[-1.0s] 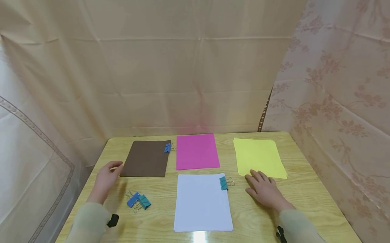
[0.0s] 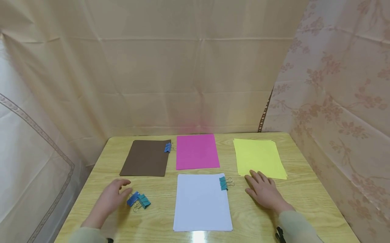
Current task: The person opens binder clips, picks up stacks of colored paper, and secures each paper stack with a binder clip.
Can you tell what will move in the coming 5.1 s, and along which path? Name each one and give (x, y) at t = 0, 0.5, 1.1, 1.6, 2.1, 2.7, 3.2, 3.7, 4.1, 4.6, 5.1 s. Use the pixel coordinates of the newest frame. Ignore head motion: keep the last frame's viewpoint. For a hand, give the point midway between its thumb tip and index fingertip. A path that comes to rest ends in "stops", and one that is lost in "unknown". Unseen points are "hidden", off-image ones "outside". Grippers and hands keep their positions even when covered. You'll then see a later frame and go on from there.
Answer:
left hand: (132, 186) (132, 189) (130, 192) (127, 194) (127, 195) (126, 198) (125, 198) (125, 196) stops

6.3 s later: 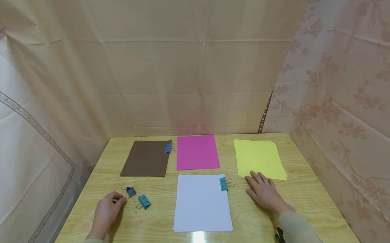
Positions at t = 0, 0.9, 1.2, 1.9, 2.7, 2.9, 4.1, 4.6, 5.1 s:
left hand: (125, 198) (126, 197) (125, 192) (130, 190) (129, 192) (128, 193) (127, 196) stops

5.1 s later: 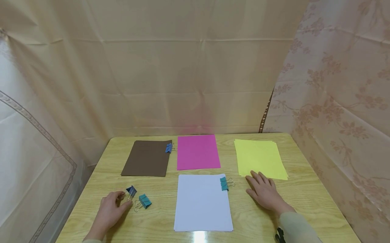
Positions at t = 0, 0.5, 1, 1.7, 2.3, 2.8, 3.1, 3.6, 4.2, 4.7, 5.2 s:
blue binder clip: (131, 191) (132, 191) (132, 189) (135, 187) (140, 187) (143, 189) (145, 189) (147, 191) stops
left hand: (129, 197) (129, 197) (129, 195) (132, 192) (136, 192) (138, 193) (139, 193) (141, 194) stops

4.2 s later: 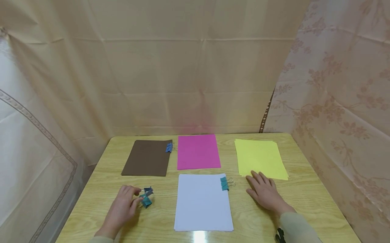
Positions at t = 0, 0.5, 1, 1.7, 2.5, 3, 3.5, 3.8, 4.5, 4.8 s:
yellow paper stack: (261, 159) (261, 159) (261, 159) (259, 158) (259, 160) (254, 159) (252, 164) (249, 164) stops
right hand: (248, 183) (248, 183) (262, 172) (275, 167) (273, 171) stops

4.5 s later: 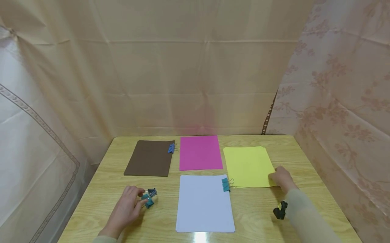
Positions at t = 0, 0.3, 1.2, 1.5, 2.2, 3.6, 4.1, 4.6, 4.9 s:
blue binder clip: (152, 192) (153, 193) (157, 190) (160, 188) (171, 185) (186, 180) stops
yellow paper stack: (250, 167) (249, 167) (249, 156) (249, 151) (234, 151) (219, 165) (218, 168) stops
left hand: (146, 196) (146, 196) (152, 193) (154, 191) (166, 187) (180, 183) stops
right hand: (274, 175) (274, 173) (274, 164) (274, 160) (258, 160) (244, 165) stops

